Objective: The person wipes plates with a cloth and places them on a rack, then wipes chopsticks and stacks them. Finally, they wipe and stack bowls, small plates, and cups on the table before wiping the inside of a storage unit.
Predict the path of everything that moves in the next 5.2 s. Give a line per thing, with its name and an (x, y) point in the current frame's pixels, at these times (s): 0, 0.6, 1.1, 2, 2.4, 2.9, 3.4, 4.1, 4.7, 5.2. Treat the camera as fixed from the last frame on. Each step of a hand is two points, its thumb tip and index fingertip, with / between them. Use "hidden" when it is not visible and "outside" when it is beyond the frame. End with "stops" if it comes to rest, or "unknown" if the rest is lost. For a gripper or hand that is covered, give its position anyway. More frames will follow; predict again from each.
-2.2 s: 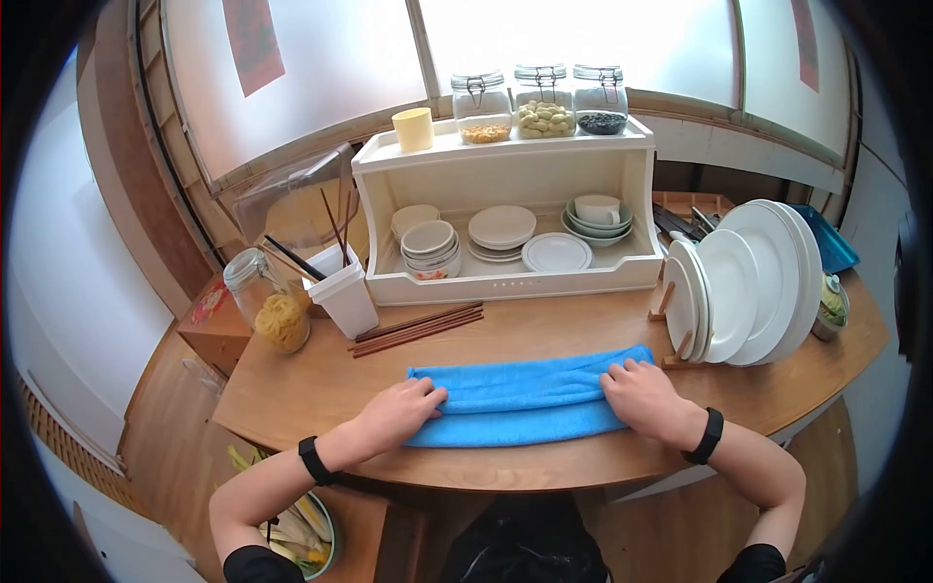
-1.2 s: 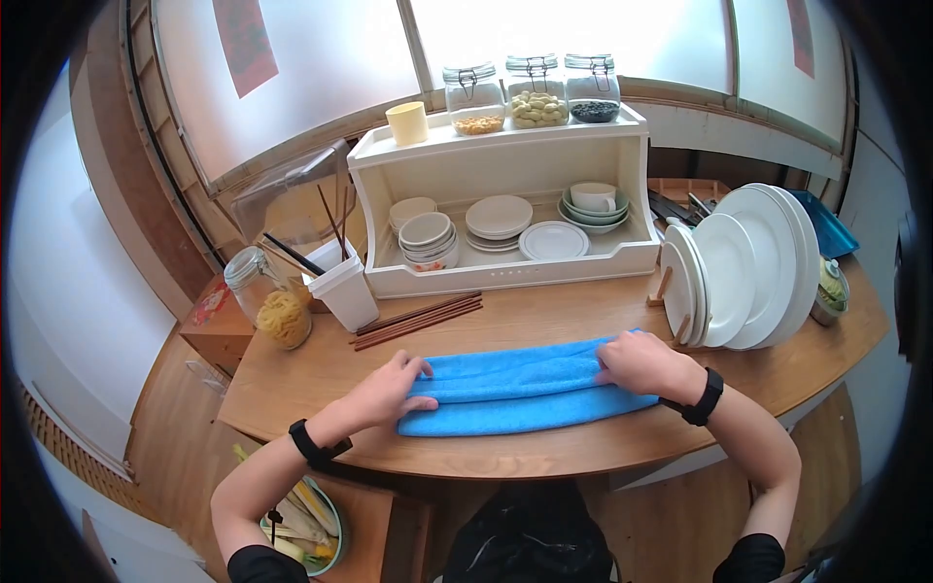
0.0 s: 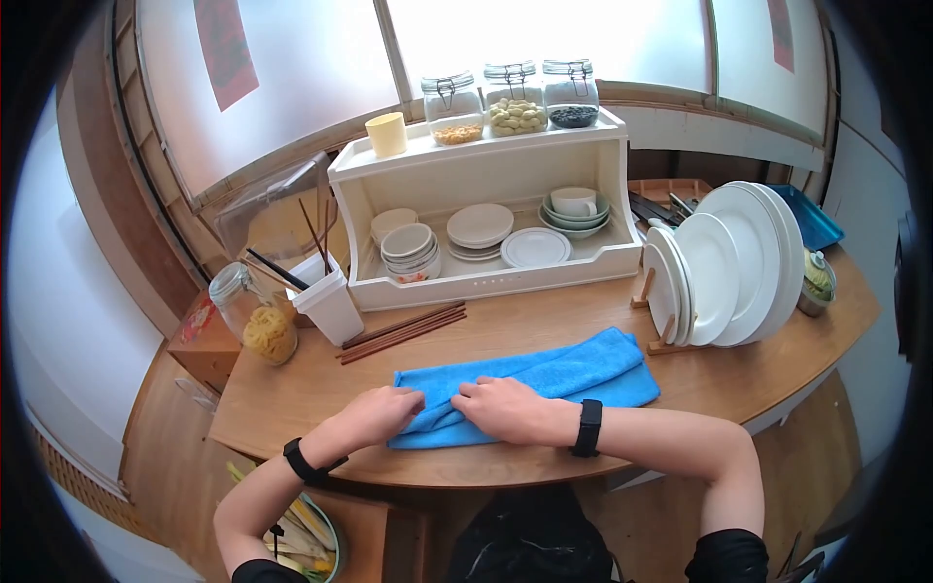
blue cloth: (525, 389) (524, 389) (520, 392) (513, 393) (514, 391) (511, 396) (502, 396) (508, 395) stops
brown wooden chopstick: hidden hidden hidden hidden hidden (397, 342) (397, 342) (413, 347) (484, 361) (503, 411)
left hand: (414, 414)/(416, 409) (408, 414)/(416, 407) (407, 410)/(412, 403) (298, 249)/(278, 229) (454, 427)/(463, 382) (417, 432)/(424, 402) (399, 437)/(402, 413) (395, 361)/(386, 348) (439, 387)/(438, 363) (439, 464)/(443, 420)
right hand: (471, 415)/(465, 405) (478, 411)/(472, 403) (484, 406)/(482, 402) (484, 406)/(473, 402) (492, 421)/(465, 411) (561, 389)/(560, 352) (611, 378)/(613, 376) (572, 378)/(567, 372) (643, 422)/(631, 395) (636, 418)/(631, 396)

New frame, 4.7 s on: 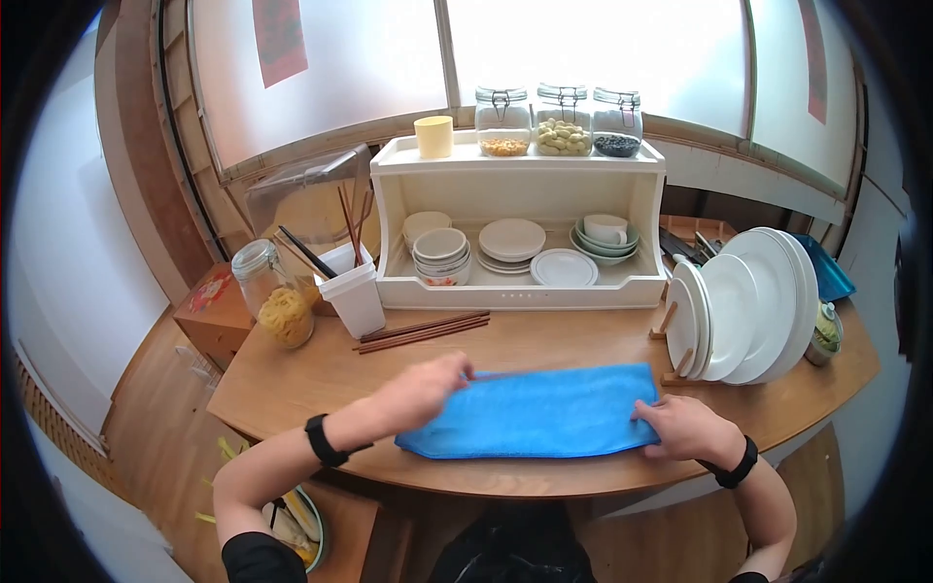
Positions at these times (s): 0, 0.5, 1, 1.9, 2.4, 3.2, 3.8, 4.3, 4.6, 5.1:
brown wooden chopstick: (510, 372) (522, 423) hidden hidden hidden hidden hidden hidden hidden (384, 415)
left hand: (460, 392)/(462, 369) (449, 468)/(459, 425) (436, 398)/(440, 382) (424, 422)/(425, 408) (484, 422)/(489, 411) (408, 393)/(422, 392) (440, 430)/(438, 416) (438, 431)/(425, 416) (441, 434)/(428, 420) (363, 423)/(359, 415)
right hand: (651, 448)/(643, 421) (645, 444)/(642, 422) (629, 375)/(636, 367) (607, 408)/(607, 404) (548, 422)/(545, 413) (513, 426)/(510, 416) (465, 430)/(458, 417) (462, 429)/(457, 417) (462, 431)/(458, 418) (514, 435)/(506, 425)

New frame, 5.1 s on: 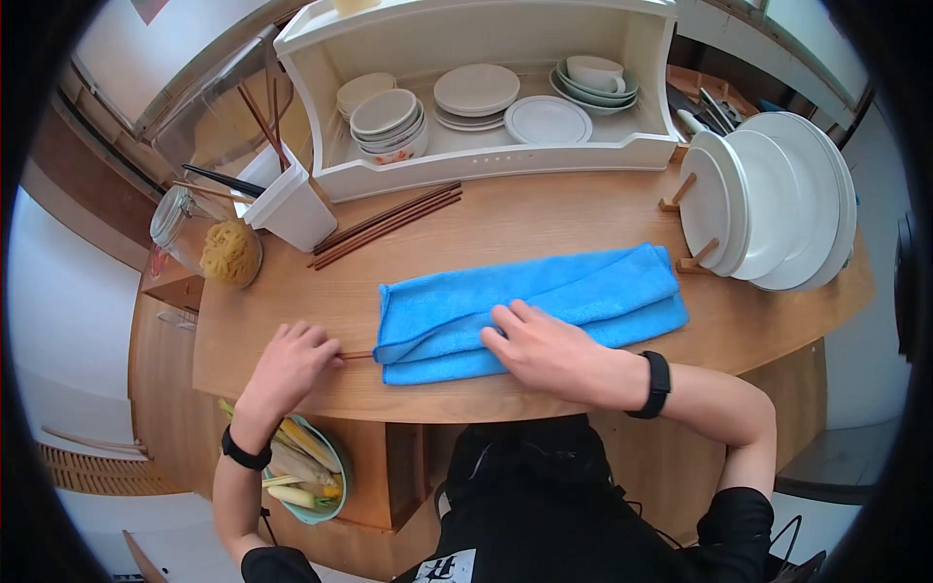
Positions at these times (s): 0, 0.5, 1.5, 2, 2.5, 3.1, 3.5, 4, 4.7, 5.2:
brown wooden chopstick: (359, 354) (362, 357) (194, 116) hidden hidden hidden hidden hidden hidden hidden
brown wooden chopstick: hidden hidden (376, 235) (376, 235) (396, 239) (524, 329) (511, 336) hidden hidden hidden
left hand: (340, 364)/(333, 356) (349, 365)/(343, 352) (238, 144)/(232, 134) (320, 205)/(315, 185) (357, 267)/(352, 260) (476, 347)/(463, 322) (442, 395)/(442, 347) (424, 343)/(419, 321) (466, 350)/(463, 336) (515, 377)/(523, 351)
right hand: (515, 354)/(504, 342) (625, 324)/(614, 286) (646, 382)/(646, 355) (635, 388)/(652, 354) (641, 348)/(655, 343) (626, 386)/(647, 352) (636, 386)/(642, 342) (658, 309)/(663, 292) (563, 339)/(551, 323) (559, 375)/(540, 355)

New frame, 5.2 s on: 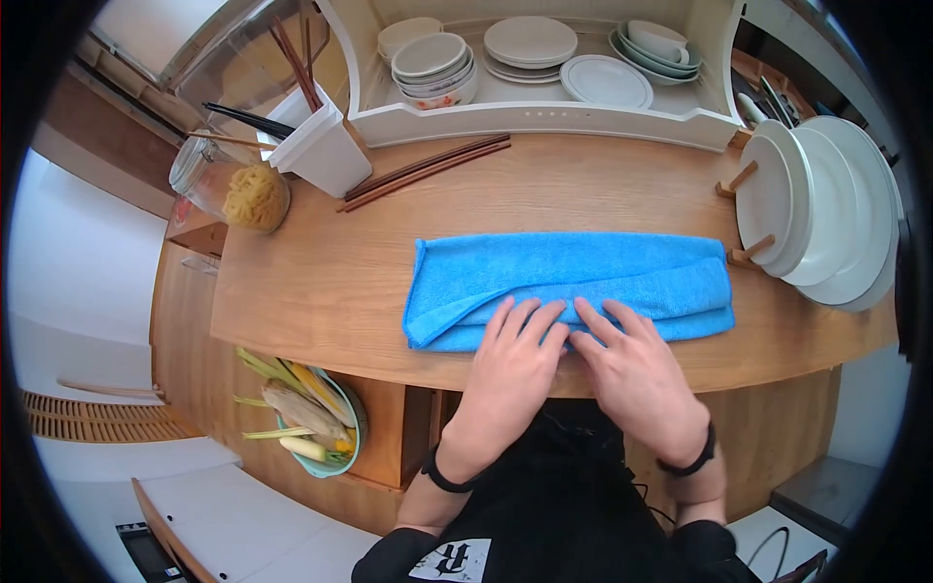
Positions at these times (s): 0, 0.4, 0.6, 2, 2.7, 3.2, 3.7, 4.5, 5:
brown wooden chopstick: hidden hidden hidden hidden (402, 292) (166, 148) hidden hidden hidden
left hand: (552, 352)/(564, 325) (494, 352)/(507, 321) (438, 358)/(447, 325) (430, 315)/(438, 306) (389, 303)/(388, 294) (242, 193)/(233, 178) (273, 105)/(242, 77) (448, 384)/(465, 366) (391, 204)/(385, 189)
right hand: (599, 356)/(581, 331) (657, 341)/(639, 312) (683, 345)/(669, 316) (515, 358)/(480, 319) (566, 354)/(531, 319) (580, 358)/(537, 322) (668, 351)/(648, 308) (685, 340)/(690, 304) (693, 375)/(700, 334)

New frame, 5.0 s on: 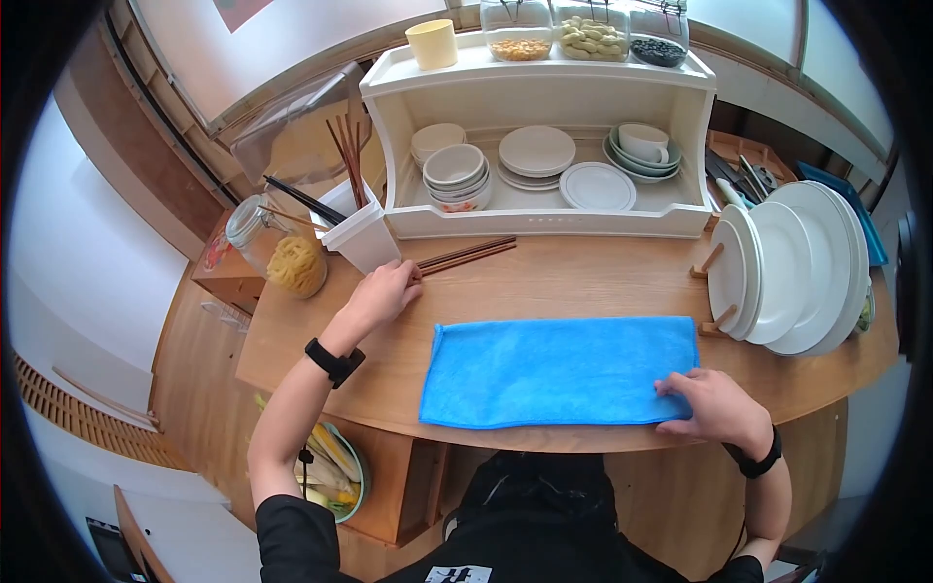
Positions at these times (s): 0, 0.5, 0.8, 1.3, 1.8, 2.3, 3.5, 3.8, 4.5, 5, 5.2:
blue cloth: (558, 373) (558, 372) (560, 371) (565, 370) (559, 365) (563, 362) (560, 366) (570, 367) (567, 365) (568, 365) (574, 359)
brown wooden chopstick: hidden (456, 260) (480, 253) (565, 385) hidden hidden hidden (491, 363) (505, 373) (515, 379) (502, 380)
left hand: (417, 289)/(412, 275) (420, 290)/(415, 281) (425, 295)/(426, 288) (510, 411)/(516, 374) (469, 364)/(475, 345) (516, 389)/(514, 377) (464, 373)/(457, 363) (478, 371)/(476, 358) (483, 367)/(486, 355) (501, 379)/(510, 360) (505, 379)/(510, 362)
right hand: (662, 428)/(667, 394) (660, 428)/(665, 396) (661, 428)/(665, 396) (663, 418)/(660, 394) (671, 343)/(674, 336) (569, 389)/(569, 380) (645, 366)/(643, 361) (554, 376)/(556, 367) (612, 367)/(608, 359) (584, 373)/(584, 367) (528, 385)/(529, 375)

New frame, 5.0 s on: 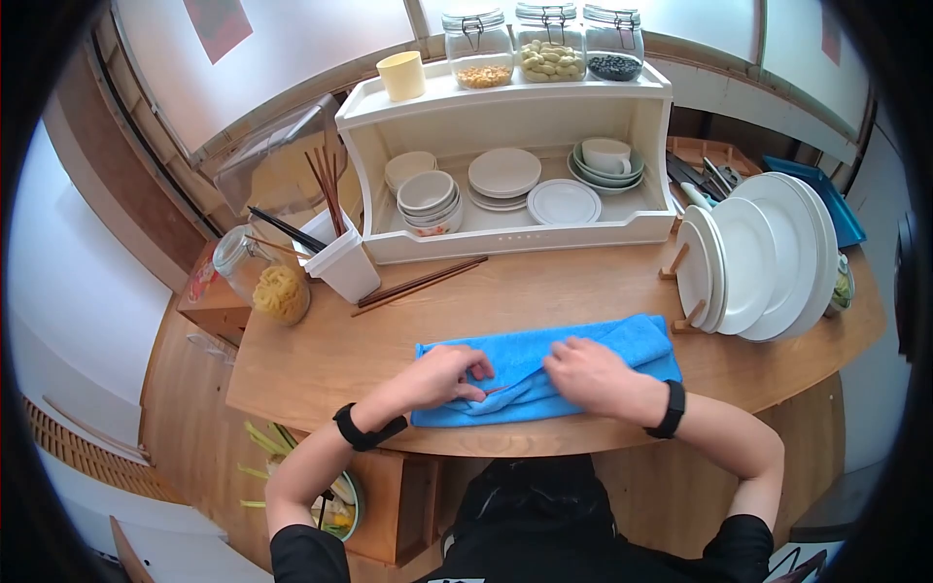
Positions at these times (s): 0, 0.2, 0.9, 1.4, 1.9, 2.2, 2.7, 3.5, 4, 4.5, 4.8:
brown wooden chopstick: (494, 389) (482, 391) (444, 394) (291, 302) (300, 188) hidden hidden hidden hidden hidden hidden
light brown wooden chopstick: (415, 289) (415, 289) (415, 289) (415, 289) (415, 289) (415, 289) (423, 284) (493, 336) (557, 380) hidden hidden
left hand: (481, 390)/(488, 371) (486, 390)/(489, 374) (424, 401)/(415, 390) (310, 335)/(320, 327) (313, 204)/(285, 185) (383, 279)/(380, 258) (397, 315)/(392, 300) (449, 335)/(443, 329) (501, 427)/(501, 386) (493, 375)/(491, 353) (514, 391)/(514, 376)
right hand: (561, 378)/(560, 372) (507, 393)/(508, 384) (562, 386)/(554, 376) (607, 369)/(603, 346) (623, 377)/(621, 374) (644, 415)/(641, 403) (635, 422)/(636, 394) (630, 415)/(632, 393) (645, 411)/(647, 406) (603, 346)/(600, 336) (553, 385)/(548, 375)

